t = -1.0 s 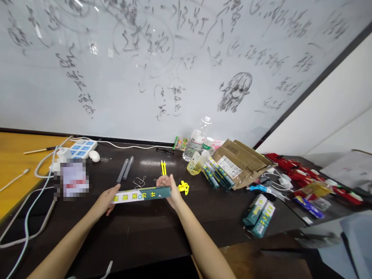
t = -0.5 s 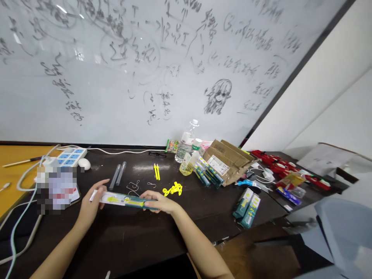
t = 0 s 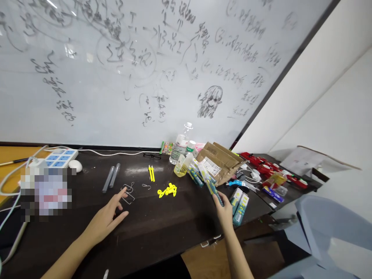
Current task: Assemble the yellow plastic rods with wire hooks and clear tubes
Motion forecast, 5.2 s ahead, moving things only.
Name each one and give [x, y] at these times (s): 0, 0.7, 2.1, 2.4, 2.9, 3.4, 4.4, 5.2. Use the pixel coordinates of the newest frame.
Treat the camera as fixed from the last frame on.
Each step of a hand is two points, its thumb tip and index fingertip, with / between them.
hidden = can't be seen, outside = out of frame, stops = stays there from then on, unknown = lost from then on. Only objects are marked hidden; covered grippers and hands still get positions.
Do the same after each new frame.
green and white carton: [166, 185] [201, 171] [200, 176] stops
yellow plastic rod: [153, 174] [153, 174] [152, 174] [153, 175] [134, 212] [124, 205] [135, 201] [134, 202]
left hand: [124, 210]/[124, 188] [124, 210]/[127, 191] [124, 211]/[128, 214] [124, 211]/[128, 214] [126, 213]/[137, 201] [126, 208]/[129, 206] [135, 204]/[138, 202] [135, 204]/[136, 202]

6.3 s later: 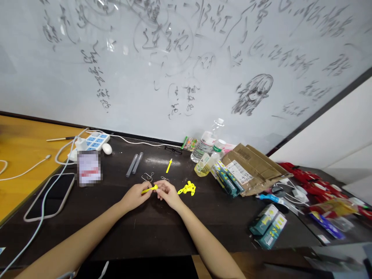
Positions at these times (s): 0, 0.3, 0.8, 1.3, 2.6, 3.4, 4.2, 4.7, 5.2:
yellow plastic rod: [149, 190] [151, 191] [153, 189] [156, 193] [152, 184] [150, 182] [150, 184] [149, 187] [151, 193]
small yellow plastic cap: [156, 187] [156, 188] [158, 187] [161, 193] [156, 182] [154, 179] [154, 182] [154, 183] [158, 192]
small wire hook: [164, 178] [164, 178] [164, 178] [164, 178] [164, 178] [164, 178] [161, 186] [155, 194] [156, 195]
left hand: [152, 190]/[151, 193] [154, 192]/[153, 196] [151, 192]/[154, 192] [153, 195]/[154, 195] [151, 187]/[154, 184] [150, 185]/[153, 181] [151, 187]/[154, 184] [154, 189]/[150, 194] [156, 197]/[152, 198]
right hand: [157, 190]/[156, 184] [156, 189]/[158, 190] [160, 166]/[159, 163] [159, 149]/[155, 147] [194, 174]/[192, 179] [169, 186]/[169, 184] [165, 192]/[164, 191] [157, 187]/[157, 191] [155, 194]/[157, 193]

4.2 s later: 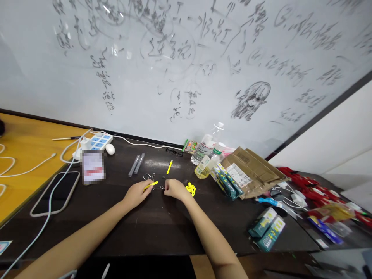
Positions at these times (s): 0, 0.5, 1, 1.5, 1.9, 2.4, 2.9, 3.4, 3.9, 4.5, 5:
yellow plastic rod: [152, 184] [151, 187] [153, 193] [156, 192] [151, 194] stops
small yellow plastic cap: [156, 183] [156, 184] [159, 192] [158, 191] [157, 193] hidden hidden hidden hidden hidden hidden
small wire hook: [162, 188] [157, 194] [158, 195] [159, 196] hidden hidden hidden hidden hidden hidden hidden
left hand: [153, 188]/[156, 185] [156, 189]/[152, 194] [157, 197]/[153, 199] [154, 192]/[155, 195] [155, 197]/[152, 197] stops
right hand: [166, 193]/[165, 192] [159, 187]/[159, 191] [157, 194]/[159, 193] stops

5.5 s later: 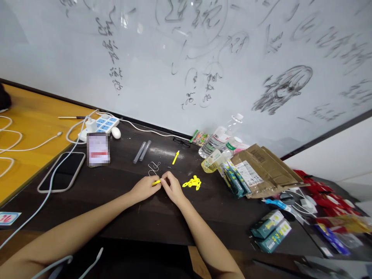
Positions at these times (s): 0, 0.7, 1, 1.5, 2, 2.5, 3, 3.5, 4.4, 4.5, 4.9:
yellow plastic rod: [155, 183] [157, 184] [154, 180] [161, 168] [156, 175] [154, 177] [149, 168] [156, 172] hidden hidden hidden
small yellow plastic cap: hidden hidden hidden [168, 172] [158, 184] [154, 187] [144, 181] hidden hidden hidden hidden
yellow plastic ring piece: hidden hidden hidden hidden hidden hidden hidden [184, 183] [170, 179] stops
left hand: [161, 183]/[158, 188] [159, 178]/[160, 180] [157, 177]/[160, 171] [156, 173]/[157, 173] [156, 171]/[157, 175] [156, 170]/[159, 172] [151, 166]/[156, 165] [157, 175]/[160, 169] [161, 182]/[161, 185] stops
right hand: [162, 180]/[162, 182] [160, 182]/[163, 186] [163, 177]/[163, 183] [172, 170]/[171, 175] [160, 185]/[157, 184] [157, 185]/[156, 188] [162, 183]/[158, 180] [189, 185]/[186, 183] [165, 180]/[166, 179] stops

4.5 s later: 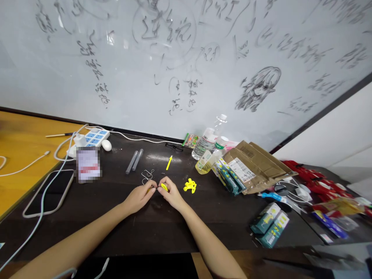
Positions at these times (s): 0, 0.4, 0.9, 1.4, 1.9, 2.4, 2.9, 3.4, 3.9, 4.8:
small wire hook: hidden hidden [134, 225] [132, 221] [131, 219] [131, 220] [131, 220] [129, 219] [130, 224] [132, 230]
yellow plastic ring piece: [164, 187] [165, 187] [162, 187] [157, 188] [162, 192] [160, 191] stops
right hand: [158, 188]/[160, 188] [157, 188]/[160, 190] [163, 182]/[159, 189] [158, 186]/[158, 189] [155, 191]/[159, 193] [158, 188]/[161, 188] stops

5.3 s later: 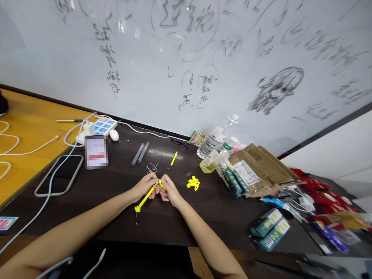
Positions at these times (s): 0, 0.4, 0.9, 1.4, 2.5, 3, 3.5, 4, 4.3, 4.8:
small yellow plastic cap: [138, 209] [136, 209] [129, 206] [129, 204] [132, 205] [133, 205] [136, 207] stops
small wire hook: [137, 219] [136, 218] [128, 215] [129, 214] [130, 214] [131, 215] [132, 218] stops
right hand: [162, 179]/[163, 184] [162, 180]/[164, 185] [158, 184]/[160, 188] [159, 184]/[162, 185] [158, 183]/[161, 185] [159, 182]/[161, 185] [158, 185]/[160, 187] stops

